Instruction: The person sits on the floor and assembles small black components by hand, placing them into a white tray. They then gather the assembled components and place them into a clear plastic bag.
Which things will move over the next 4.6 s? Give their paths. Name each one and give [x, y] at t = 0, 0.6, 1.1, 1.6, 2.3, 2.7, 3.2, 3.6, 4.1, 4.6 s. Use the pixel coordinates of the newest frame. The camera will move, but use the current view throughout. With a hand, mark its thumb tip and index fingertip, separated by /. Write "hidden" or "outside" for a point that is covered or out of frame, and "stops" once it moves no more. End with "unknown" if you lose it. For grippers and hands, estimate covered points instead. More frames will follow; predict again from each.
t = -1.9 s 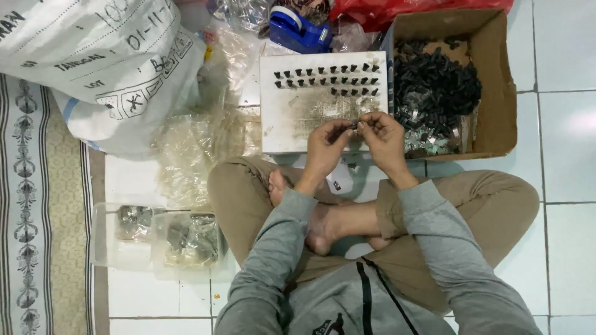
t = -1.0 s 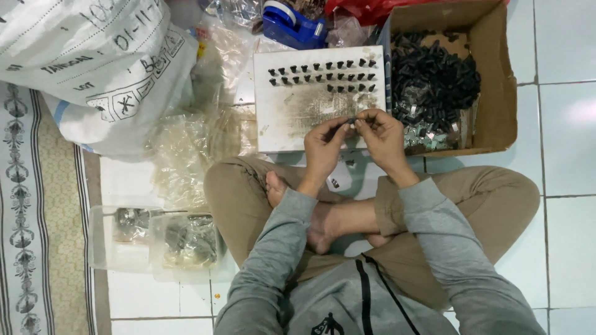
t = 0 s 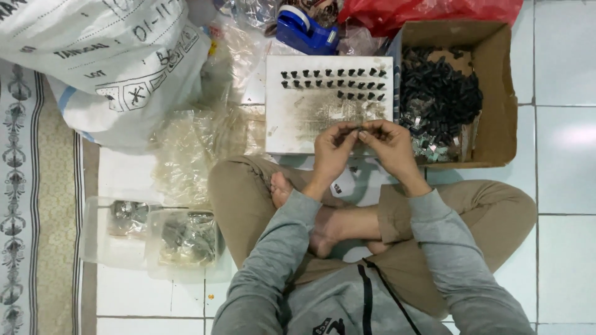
small black plastic clip: [359, 129] [332, 93] stops
left hand: [355, 132]/[356, 124] [325, 118]/[317, 95] [326, 121]/[323, 98] [335, 107]/[331, 106] [428, 130]/[432, 125] [422, 91]/[422, 96] [422, 85]/[419, 94] [423, 86]/[420, 96] [420, 92]/[417, 99] [431, 99]/[431, 100]
right hand: [360, 133]/[362, 125] [336, 93]/[334, 88] [334, 96]/[333, 90] [343, 91]/[342, 83] [440, 112]/[441, 106] [437, 106]/[431, 113] [426, 104]/[419, 110] [428, 110]/[421, 113] [425, 111]/[422, 111] [441, 109]/[433, 109]

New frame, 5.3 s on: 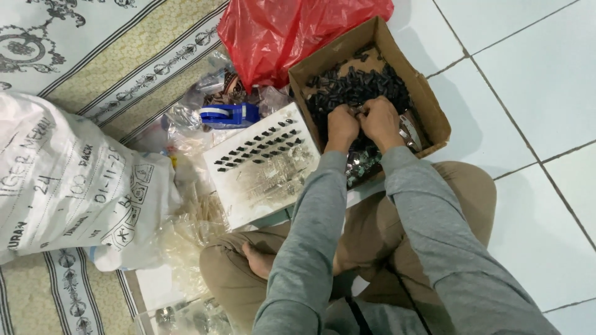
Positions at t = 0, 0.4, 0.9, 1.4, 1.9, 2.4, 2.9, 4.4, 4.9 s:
small black plastic clip: hidden [348, 113] [301, 161] [276, 175] [284, 173] [281, 182] [281, 178] [247, 166] [252, 166]
small shiny metal piece: hidden [361, 110] [335, 124] [290, 169] [287, 173] hidden hidden hidden hidden
left hand: [350, 116]/[355, 118] [344, 114]/[344, 112] [303, 165]/[302, 156] [271, 178]/[272, 171] [280, 179]/[280, 172] [280, 186]/[279, 179] [277, 182]/[276, 173] [243, 189]/[236, 171] [248, 180]/[255, 194]
right hand: [363, 113]/[364, 110] [366, 111]/[365, 109] [341, 131]/[339, 123] [295, 169]/[293, 164] [290, 170]/[289, 165] [286, 180]/[282, 179] [284, 180]/[283, 172] [251, 169]/[246, 160] [302, 156]/[309, 151]

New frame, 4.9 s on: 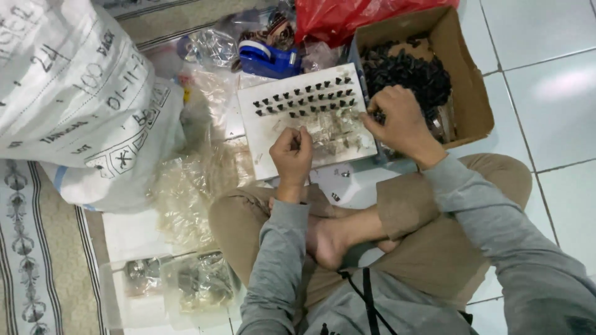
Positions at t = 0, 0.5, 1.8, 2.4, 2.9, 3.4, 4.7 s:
small black plastic clip: hidden hidden hidden [399, 101] [419, 98] [339, 139] [352, 134]
small shiny metal piece: hidden hidden hidden hidden [429, 83] [377, 123] hidden
left hand: [301, 129]/[306, 145] [389, 120]/[390, 109] [402, 99]/[400, 97] [404, 100]/[402, 99] [422, 101]/[420, 97] [338, 142]/[341, 136] [346, 137]/[351, 129]
right hand: [362, 117]/[373, 113] [411, 115]/[412, 106] [411, 97]/[409, 99] [405, 98]/[406, 106] [435, 81]/[431, 80] [381, 124]/[376, 121] [356, 133]/[353, 134]

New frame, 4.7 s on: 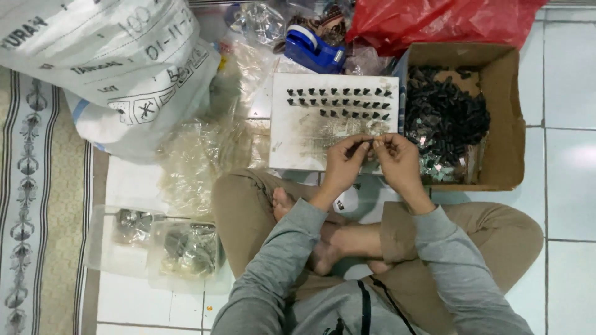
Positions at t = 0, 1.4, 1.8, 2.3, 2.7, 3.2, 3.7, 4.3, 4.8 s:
small black plastic clip: [372, 140] [317, 116] [311, 114] [309, 114] [325, 119] stops
left hand: [365, 142]/[372, 136] [291, 147]/[288, 125] [298, 145]/[298, 121] [298, 142]/[298, 119] [311, 134]/[307, 142] [412, 163]/[416, 156] [426, 130]/[429, 126] [437, 134]/[435, 128] [437, 132]/[434, 130]
right hand: [376, 141]/[373, 141] [315, 118]/[317, 114] [309, 118]/[313, 113] [305, 122]/[312, 113] [354, 123]/[357, 115] [463, 148]/[466, 143] [455, 139]/[454, 134] [451, 127]/[447, 134] [448, 132]/[445, 134]

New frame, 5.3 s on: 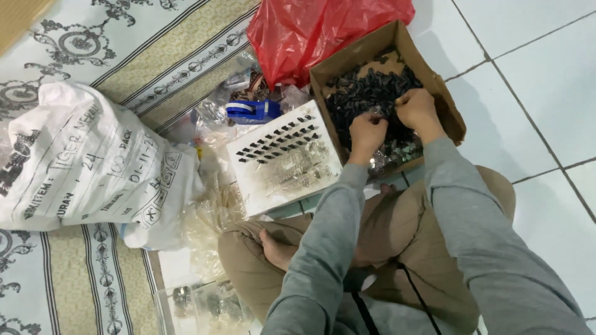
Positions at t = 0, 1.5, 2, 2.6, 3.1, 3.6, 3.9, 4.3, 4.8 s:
small black plastic clip: [378, 117] [313, 165] [320, 167] [317, 165] [287, 164] [264, 162] [264, 163] [258, 167] [263, 167]
small shiny metal piece: [396, 103] [315, 163] hidden hidden hidden hidden hidden hidden hidden
left hand: [383, 120]/[382, 117] [304, 171]/[304, 164] [308, 173]/[310, 167] [308, 172]/[309, 165] [261, 193]/[253, 177] [256, 188]/[252, 172] [253, 190]/[249, 173] [259, 183]/[252, 171] [275, 176]/[273, 171]
right hand: [399, 103]/[400, 102] [321, 165]/[318, 159] [320, 169]/[317, 165] [313, 171]/[313, 163] [283, 169]/[283, 163] [259, 169]/[259, 163] [259, 169]/[258, 163] [254, 173]/[253, 165] [393, 133]/[393, 124]

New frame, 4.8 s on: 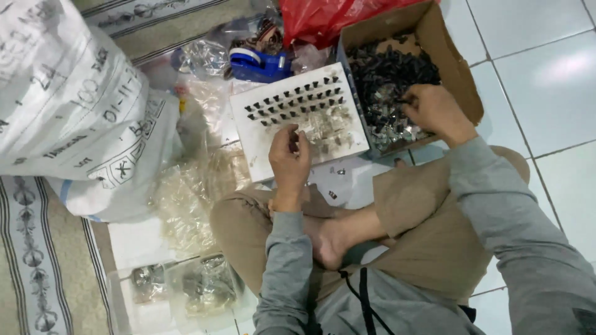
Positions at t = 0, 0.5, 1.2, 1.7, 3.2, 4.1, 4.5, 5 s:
small black plastic clip: hidden hidden hidden [385, 94] [311, 145] [321, 143] [322, 144] [289, 136]
small shiny metal piece: hidden hidden hidden [394, 90] [327, 141] hidden hidden hidden
left hand: [299, 133]/[298, 127] [391, 117]/[390, 114] [383, 91]/[384, 97] [385, 94]/[384, 95] [309, 145]/[310, 140] [317, 144]/[317, 138] [317, 142]/[318, 136] [276, 148]/[273, 137]
right hand: [406, 107]/[405, 99] [408, 94]/[406, 88] [419, 90]/[413, 87] [397, 88]/[398, 90] [334, 139]/[330, 140] [327, 140]/[324, 142] [327, 141]/[324, 143] [293, 134]/[293, 130]

